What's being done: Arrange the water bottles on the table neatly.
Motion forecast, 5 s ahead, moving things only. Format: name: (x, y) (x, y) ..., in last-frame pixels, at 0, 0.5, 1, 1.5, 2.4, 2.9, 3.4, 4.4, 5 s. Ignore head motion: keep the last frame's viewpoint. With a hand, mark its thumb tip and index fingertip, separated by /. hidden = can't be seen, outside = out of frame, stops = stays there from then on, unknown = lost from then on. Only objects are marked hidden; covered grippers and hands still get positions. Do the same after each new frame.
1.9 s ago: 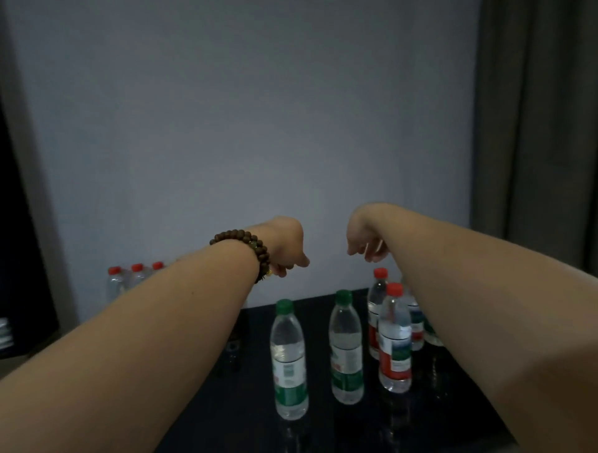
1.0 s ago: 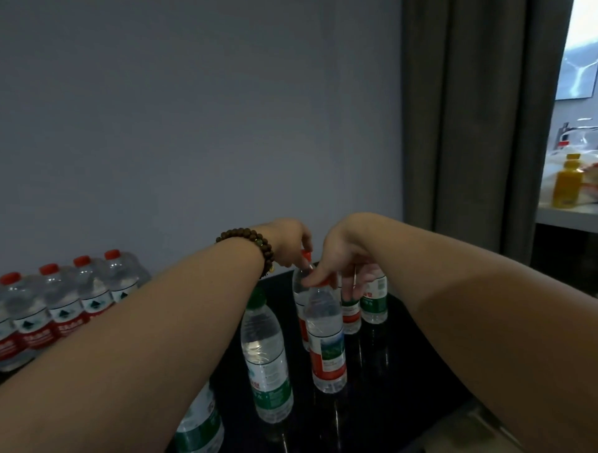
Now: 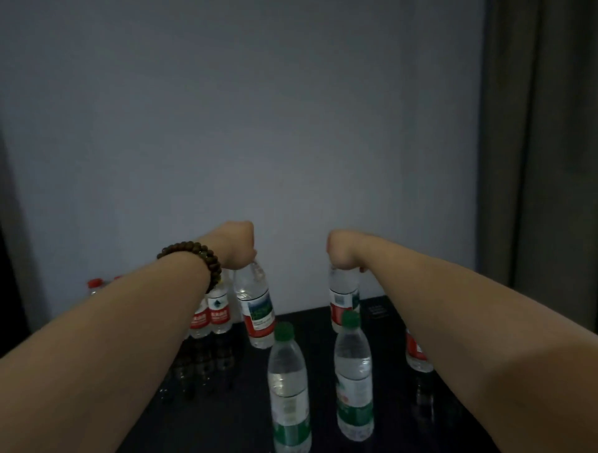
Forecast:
red-capped water bottle: (255, 301) (119, 384) (130, 397) (138, 394) (164, 390) (169, 390) (170, 390) (196, 349) (228, 305)
red-capped water bottle: (344, 291) (201, 354) (195, 379) (202, 379) (211, 376) (212, 376) (208, 377) (229, 343) (252, 303)
left hand: (253, 247)/(247, 241) (133, 313)/(131, 311) (141, 336)/(138, 334) (151, 340)/(143, 332) (168, 337)/(176, 341) (179, 361)/(180, 331) (186, 357)/(184, 328) (206, 394)/(187, 387) (236, 339)/(224, 334)
right hand: (339, 253)/(337, 258) (202, 299)/(195, 296) (180, 339)/(185, 327) (190, 335)/(202, 322) (211, 340)/(208, 327) (208, 338)/(207, 324) (207, 341)/(200, 324) (221, 402)/(246, 376) (244, 347)/(267, 329)

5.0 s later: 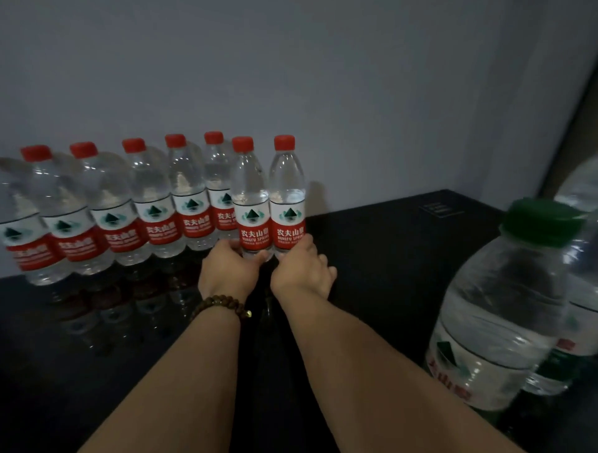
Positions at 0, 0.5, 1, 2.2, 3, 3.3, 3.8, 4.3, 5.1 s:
red-capped water bottle: (250, 199) (255, 187) (255, 187) (254, 184) (253, 183) (253, 182) (255, 164) stops
red-capped water bottle: (287, 197) (288, 184) (286, 182) (285, 178) (283, 178) (282, 178) (300, 138) stops
left hand: (267, 250)/(244, 245) (266, 236)/(253, 230) (257, 239)/(256, 227) (267, 237)/(259, 212) (266, 244)/(247, 205) (265, 243)/(246, 206) (214, 266)/(224, 254) outside outside
right hand: (280, 262)/(309, 234) (279, 243)/(304, 224) (278, 236)/(299, 222) (278, 226)/(298, 216) (280, 231)/(297, 217) (279, 232)/(296, 216) (255, 239)/(298, 229) (105, 11)/(99, 28) outside

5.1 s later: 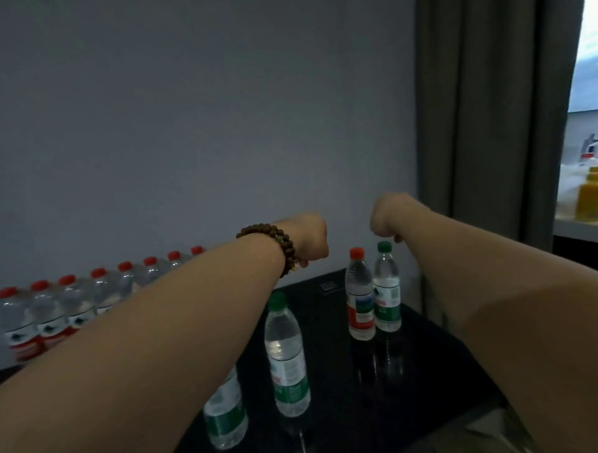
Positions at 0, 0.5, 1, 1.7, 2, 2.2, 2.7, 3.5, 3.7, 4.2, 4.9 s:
red-capped water bottle: (360, 295) (359, 299) (318, 306) (216, 314) (215, 318) (219, 318) (225, 296) (224, 280) (225, 278) (223, 277) (218, 276)
green-capped water bottle: (387, 288) (387, 287) (351, 284) (249, 306) (247, 309) (246, 307) (246, 289) (243, 274) (244, 272) (243, 270) (239, 269)
left hand: (322, 248)/(314, 252) (374, 253)/(359, 248) (315, 266)/(313, 262) (207, 283)/(218, 279) (207, 291)/(212, 272) (213, 304)/(217, 276) (219, 285)/(221, 257) (219, 271)/(220, 248) (218, 270)/(222, 247) (218, 266)/(220, 244) (203, 245)/(200, 229)
right hand: (382, 223)/(386, 227) (373, 243)/(387, 242) (335, 249)/(342, 248) (238, 274)/(240, 268) (239, 287)/(243, 273) (238, 289)/(241, 274) (238, 271)/(239, 256) (237, 257)/(234, 245) (237, 256)/(234, 244) (237, 254)/(234, 242) (231, 238)/(248, 243)

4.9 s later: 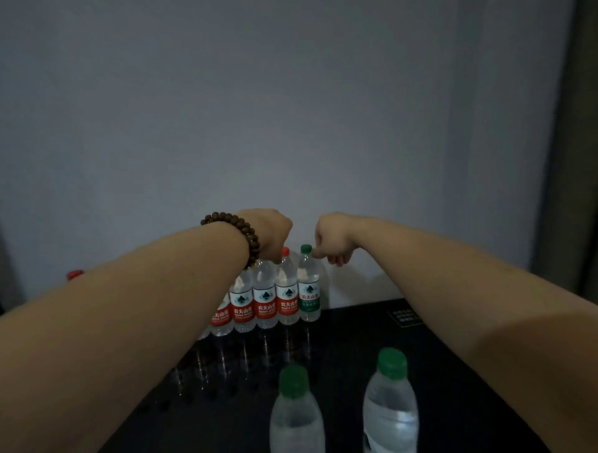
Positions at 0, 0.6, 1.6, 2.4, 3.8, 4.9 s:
green-capped water bottle: (297, 418) (297, 418) (297, 439) (306, 432) (330, 284) (329, 275)
green-capped water bottle: (391, 407) (391, 407) (382, 433) (365, 437) (354, 285) (351, 275)
left hand: (282, 258)/(278, 237) (303, 328)/(278, 319) (313, 405)/(300, 395) outside/(287, 396) (338, 323)/(324, 311) (337, 308)/(325, 318)
right hand: (314, 253)/(332, 261) (346, 336)/(375, 336) (374, 410)/(385, 389) outside/(372, 399) (354, 326)/(365, 313) (349, 307)/(360, 300)

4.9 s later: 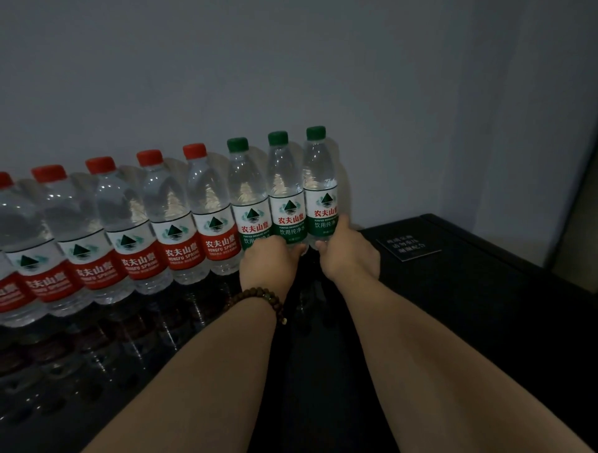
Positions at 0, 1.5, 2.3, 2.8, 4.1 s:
green-capped water bottle: (320, 188) (314, 190) (259, 225) stops
left hand: (301, 244)/(283, 260) (185, 275)/(171, 290) outside outside outside
right hand: (321, 240)/(338, 228) (319, 249)/(340, 237) (65, 319)/(88, 276) (55, 324)/(73, 270) (58, 323)/(72, 274)

